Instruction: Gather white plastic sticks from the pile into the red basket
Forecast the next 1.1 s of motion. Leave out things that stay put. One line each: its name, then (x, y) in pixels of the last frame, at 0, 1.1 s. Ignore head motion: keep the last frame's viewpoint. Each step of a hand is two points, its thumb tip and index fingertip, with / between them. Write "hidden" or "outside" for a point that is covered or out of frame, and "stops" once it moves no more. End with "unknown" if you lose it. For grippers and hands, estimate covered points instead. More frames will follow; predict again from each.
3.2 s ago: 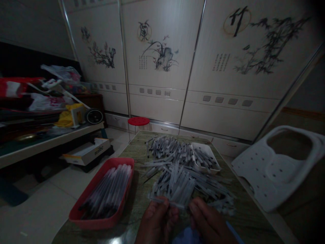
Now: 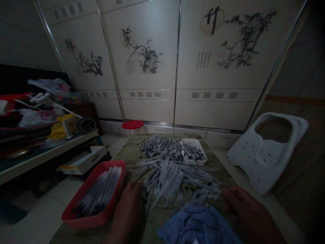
left hand: (139, 197)/(145, 194) (143, 181)/(144, 179)
right hand: (223, 189)/(223, 204) (213, 189)/(215, 203)

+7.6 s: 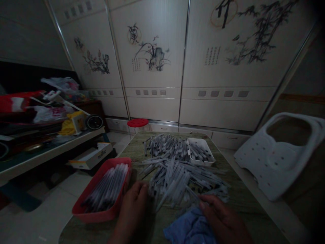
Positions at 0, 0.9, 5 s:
translucent plastic pen: (197, 196) (196, 192) (176, 196)
left hand: (149, 187)/(149, 193) (149, 194)/(153, 188) (188, 209)/(185, 215)

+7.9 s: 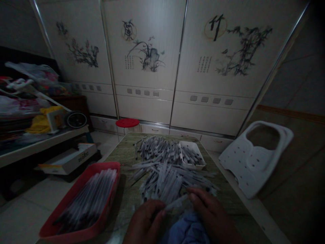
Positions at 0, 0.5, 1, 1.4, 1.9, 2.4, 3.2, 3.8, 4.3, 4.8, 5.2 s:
translucent plastic pen: (176, 203) (169, 214) (183, 194) (189, 193) (190, 192) (200, 192) (210, 190) (208, 191) (193, 198) (177, 205) (149, 198)
thin black ink refill: hidden hidden hidden hidden hidden (136, 191) (174, 198) (176, 197) (173, 203) hidden hidden
left hand: (165, 211)/(168, 213) (166, 211)/(161, 213) (146, 196)/(149, 194) (149, 198)/(153, 193) (146, 196)/(150, 196) (137, 195)/(138, 194) (161, 201)/(157, 206) (162, 201)/(158, 205) (168, 203)/(165, 205) (177, 212)/(178, 203) (147, 189)/(149, 187)
right hand: (193, 195)/(187, 191) (183, 217)/(182, 223) (190, 203)/(190, 209) (194, 203)/(193, 207) (196, 203)/(195, 206) (199, 195)/(197, 199) (209, 191)/(208, 194) (206, 192)/(204, 193) (188, 198)/(189, 202) (181, 204)/(177, 219) (190, 200)/(187, 204)

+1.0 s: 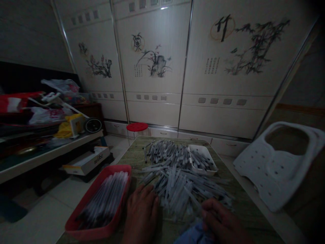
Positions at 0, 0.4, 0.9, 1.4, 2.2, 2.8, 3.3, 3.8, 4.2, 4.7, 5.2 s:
translucent plastic pen: (194, 200) (200, 199) (201, 199) (212, 199) (222, 198) (220, 199) (204, 205) (187, 211) (159, 202) (160, 203) (161, 204)
thin black ink refill: hidden hidden hidden (147, 194) (184, 204) (186, 203) (183, 208) hidden hidden hidden hidden
left hand: (156, 200)/(159, 197) (159, 202)/(162, 197) (156, 200)/(160, 199) (148, 198)/(148, 197) (171, 206)/(167, 210) (172, 205)/(168, 209) (178, 208)/(175, 210) (188, 218)/(188, 209) (157, 192)/(159, 190) unknown
right hand: (201, 210)/(201, 217) (205, 210)/(205, 215) (208, 211)/(207, 214) (211, 202)/(209, 207) (221, 199)/(220, 202) (218, 199)/(217, 201) (199, 204)/(200, 209) (192, 210)/(187, 225) (201, 207)/(198, 211) (202, 201)/(198, 202) (199, 202)/(197, 205)

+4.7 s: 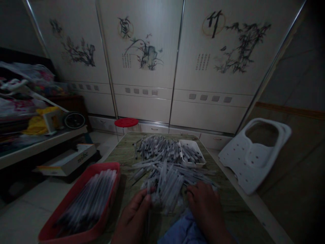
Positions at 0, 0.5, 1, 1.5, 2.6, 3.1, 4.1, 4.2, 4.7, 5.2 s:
translucent plastic pen: (151, 199) (152, 200) (159, 215) (172, 219) (174, 220) (174, 219) stops
small black pen tip: hidden (185, 192) (179, 200) hidden hidden hidden hidden hidden hidden hidden
right hand: (192, 193)/(187, 193) (189, 194)/(187, 197) (183, 205)/(181, 208) (188, 220)/(184, 221) (188, 224)/(184, 226) (183, 216)/(185, 225) unknown

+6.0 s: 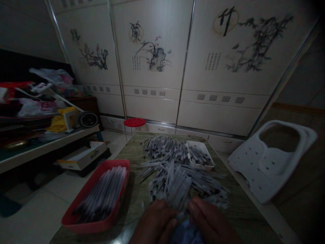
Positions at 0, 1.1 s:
left hand: (176, 223)/(178, 224) (177, 228)/(179, 232)

